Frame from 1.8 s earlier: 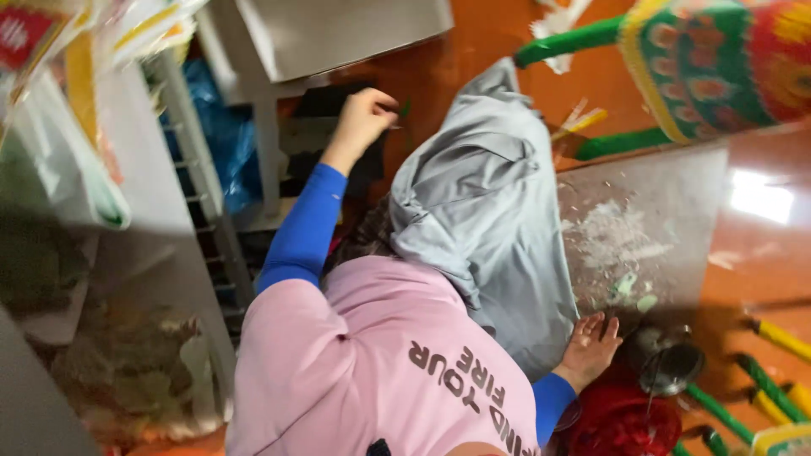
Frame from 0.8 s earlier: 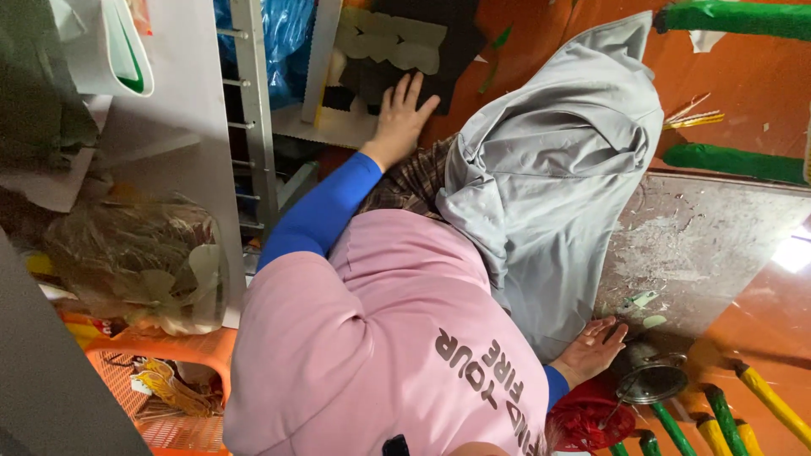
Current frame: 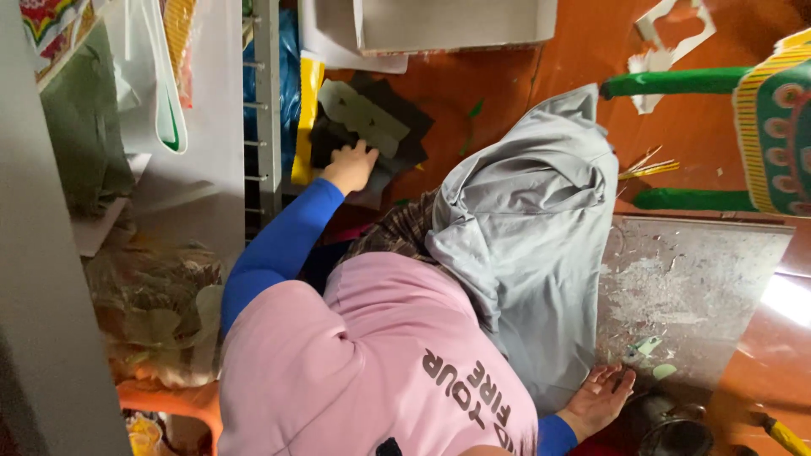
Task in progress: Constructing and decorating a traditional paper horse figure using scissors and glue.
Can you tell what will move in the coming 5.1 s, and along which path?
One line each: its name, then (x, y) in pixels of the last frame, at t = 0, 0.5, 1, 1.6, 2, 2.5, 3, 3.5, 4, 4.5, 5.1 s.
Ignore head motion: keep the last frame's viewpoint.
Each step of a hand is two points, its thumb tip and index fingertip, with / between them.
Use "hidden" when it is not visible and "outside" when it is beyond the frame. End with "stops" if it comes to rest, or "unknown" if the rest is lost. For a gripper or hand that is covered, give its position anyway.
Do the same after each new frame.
white cardboard box: (454, 23) (426, 14) (414, 48) (441, 43) stops
folded blue foil sheets: outside outside outside outside outside outside (582, 166) (603, 192) (612, 228) (611, 296) (634, 334)
black-handled scissors: hidden hidden hidden hidden hidden hidden hidden hidden (404, 351) (416, 412) (398, 400)
left hand: (365, 168)/(372, 155) (342, 59)/(334, 62) (320, 68)/(317, 30) outside outside (434, 3)/(441, 1) (537, 124)/(541, 132) (540, 180)/(562, 161) (562, 199)/(556, 205) (552, 270)/(579, 248) (561, 297)/(578, 290)

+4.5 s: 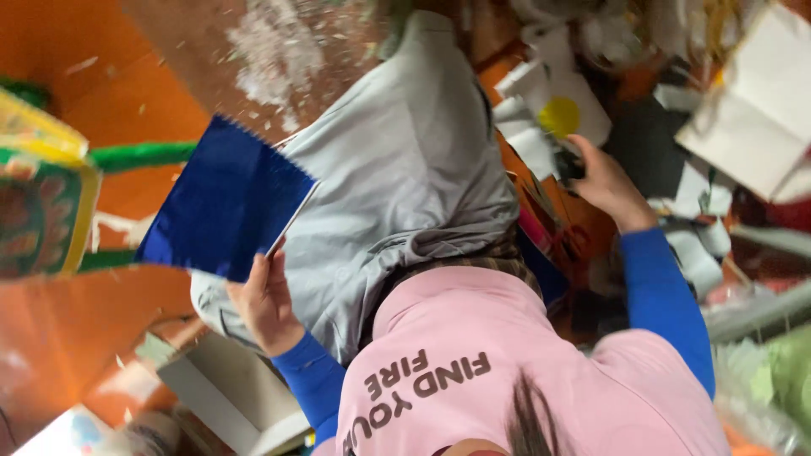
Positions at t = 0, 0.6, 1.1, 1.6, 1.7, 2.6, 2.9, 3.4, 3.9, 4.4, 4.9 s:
folded blue foil sheets: (228, 200) (208, 217) (143, 263) (119, 295) (133, 288) (139, 288) (142, 290) (192, 276) (246, 263) (260, 252) (283, 202)
black-handled scissors: (561, 155) (530, 217) (364, 153) (357, 223) (355, 224) (332, 214) (329, 211) (336, 211) (352, 213) (361, 212) (386, 131)
long blue foil strip with white back: hidden hidden hidden hidden hidden hidden hidden hidden hidden (307, 179) (316, 198)
left hand: (259, 255)/(231, 234) (265, 250)/(253, 226) (226, 269)/(215, 248) (204, 291)/(185, 276) (215, 289)/(195, 274) (219, 287)/(206, 271) (222, 287)/(206, 273) (254, 285)/(241, 270) (284, 283)/(284, 270) (296, 272)/(293, 257) (320, 238)/(323, 222)
right hand: (561, 181)/(567, 134) (531, 257)/(510, 209) (359, 212)/(335, 168) (358, 280)/(318, 221) (356, 276)/(315, 218) (330, 276)/(299, 222) (328, 267)/(309, 229) (334, 266)/(314, 228) (341, 260)/(326, 227) (344, 250)/(338, 224) (357, 201)/(357, 146)

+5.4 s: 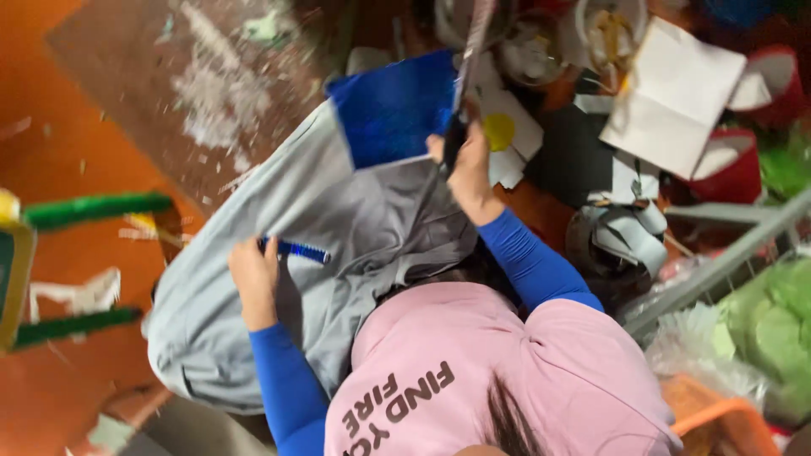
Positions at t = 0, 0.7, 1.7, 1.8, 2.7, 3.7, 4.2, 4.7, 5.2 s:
folded blue foil sheets: (395, 109) (597, 131) (591, 150) stops
black-handled scissors: (460, 108) (635, 158) (146, 328) (137, 337) (174, 401) outside outside (117, 326) (310, 2)
long blue foil strip with white back: (295, 250) (289, 250) (258, 267) (254, 268) (203, 297) (161, 337) (86, 427) (148, 325) (240, 272)
left hand: (275, 239)/(262, 242) (262, 239)/(258, 232) (241, 260)/(227, 248) (239, 257)/(238, 253) (167, 285)/(172, 282) (107, 324)/(116, 319) (30, 440)/(36, 433) (95, 327)/(115, 313) (205, 261)/(213, 252)
right hand: (430, 140)/(450, 104) (613, 154)/(620, 152) (274, 275)/(249, 228) (270, 278)/(244, 231) (289, 322)/(257, 279) (224, 352)/(190, 318) (136, 431)/(106, 417) (222, 256)/(188, 225) (346, 25)/outside

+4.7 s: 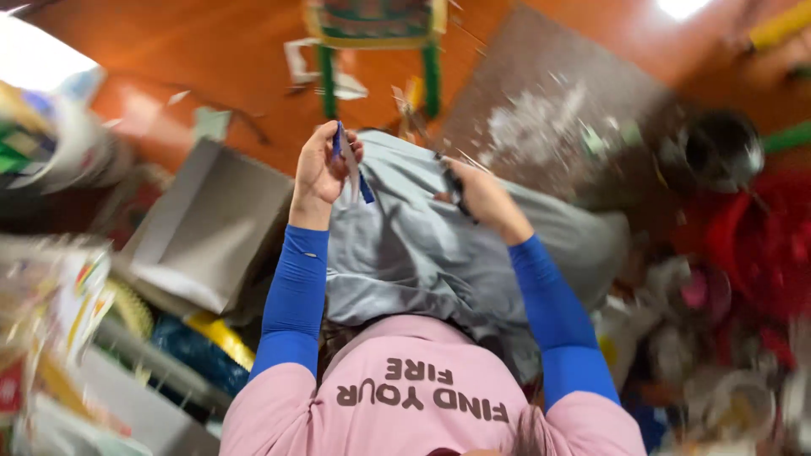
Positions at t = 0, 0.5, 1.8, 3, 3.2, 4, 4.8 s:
black-handled scissors: (454, 184) (624, 185) (660, 242) stops
long blue foil strip with white back: (352, 165) (407, 212) (477, 188) (531, 176) (475, 197) (538, 172) (536, 147)
spare blue foil strip with white back: hidden (404, 233) (426, 252) (286, 310) (288, 326) hidden hidden
wooden glue brush: hidden hidden (653, 197) (653, 197) (653, 197) (653, 197) (668, 159)
left hand: (330, 123)/(346, 133) (403, 178)/(411, 180) (448, 207)/(458, 216) (275, 285)/(271, 279) (282, 237)/(275, 235) (460, 147)/(457, 149) (438, 144)/(433, 149)
right hand: (434, 198)/(446, 162) (613, 202)/(643, 188) (491, 183)/(486, 181) (547, 183)/(543, 165) (499, 200)/(493, 189) (619, 197)/(620, 189) (668, 157)/(666, 157)

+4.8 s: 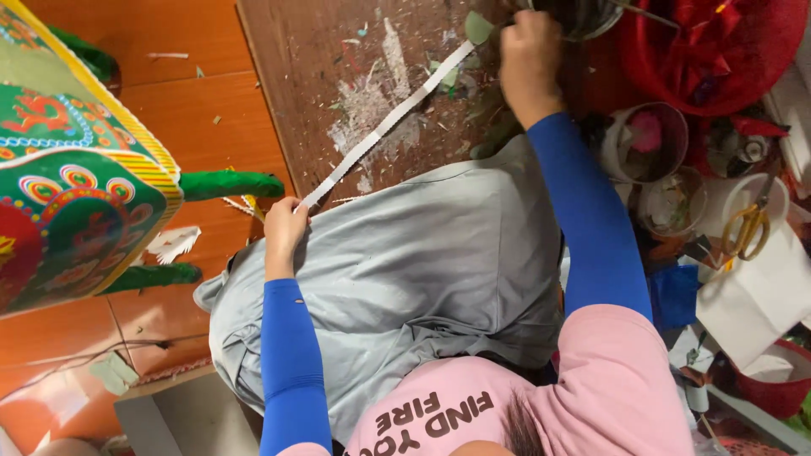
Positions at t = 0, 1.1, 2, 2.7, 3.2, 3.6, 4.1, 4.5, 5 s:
wooden glue brush: (528, 8) (541, 44) (440, 112) (484, 76) (477, 72) (484, 68) (434, 125) (409, 195) (400, 210)
left hand: (304, 205)/(305, 208) (309, 198)/(303, 199) (301, 200)/(298, 202) (293, 211)/(291, 211) (291, 218)/(292, 216) (292, 219)/(291, 215) (332, 201)/(336, 193) (354, 192)/(357, 181) (344, 171)/(357, 175)
right hand: (512, 40)/(511, 40) (549, 69)/(533, 73) (465, 159)/(448, 138) (509, 119)/(500, 105) (505, 112)/(496, 104) (508, 112)/(500, 104) (478, 185)/(466, 165) (438, 237)/(426, 222) (432, 251)/(418, 238)

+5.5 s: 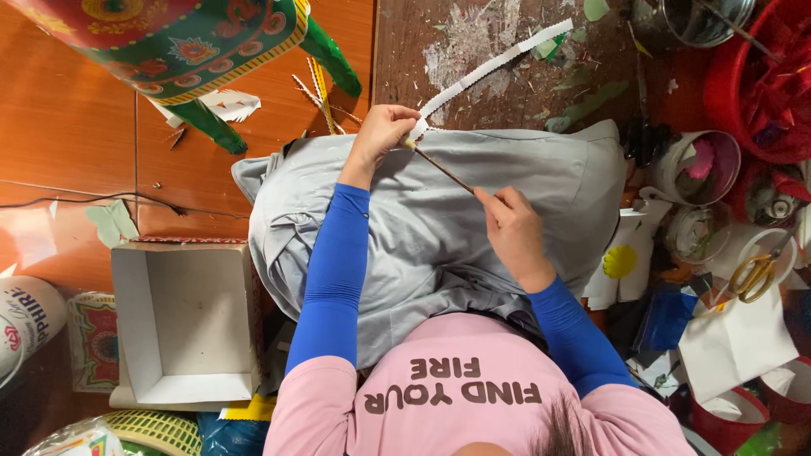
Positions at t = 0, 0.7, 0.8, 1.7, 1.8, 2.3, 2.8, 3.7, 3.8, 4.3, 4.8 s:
long blue foil strip with white back: (482, 71) (487, 67) (487, 65) (502, 76) (491, 73) (425, 203) (297, 232) (155, 234) outside outside outside
wooden glue brush: (444, 168) (447, 167) (440, 172) (557, 101) (570, 94) (631, 57) (631, 57) (631, 57) hidden hidden hidden
pale green paper scrap: (546, 47) (546, 47) (546, 47) (546, 47) (546, 47) (542, 57) (569, 38) (545, 29) stops
left hand: (415, 119)/(421, 117) (417, 122)/(422, 116) (416, 124)/(421, 115) (414, 118)/(419, 106) (385, 107)/(388, 97) (354, 201)/(342, 201) (193, 258)/(142, 275) outside outside outside outside
right hand: (488, 205)/(478, 190) (490, 206)/(484, 188) (487, 210)/(480, 192) (553, 83)/(544, 62) (553, 81)/(545, 59) (537, 59)/(558, 49) (578, 40)/(581, 34) (290, 216)/(240, 157) (301, 158)/(254, 108) outside unknown

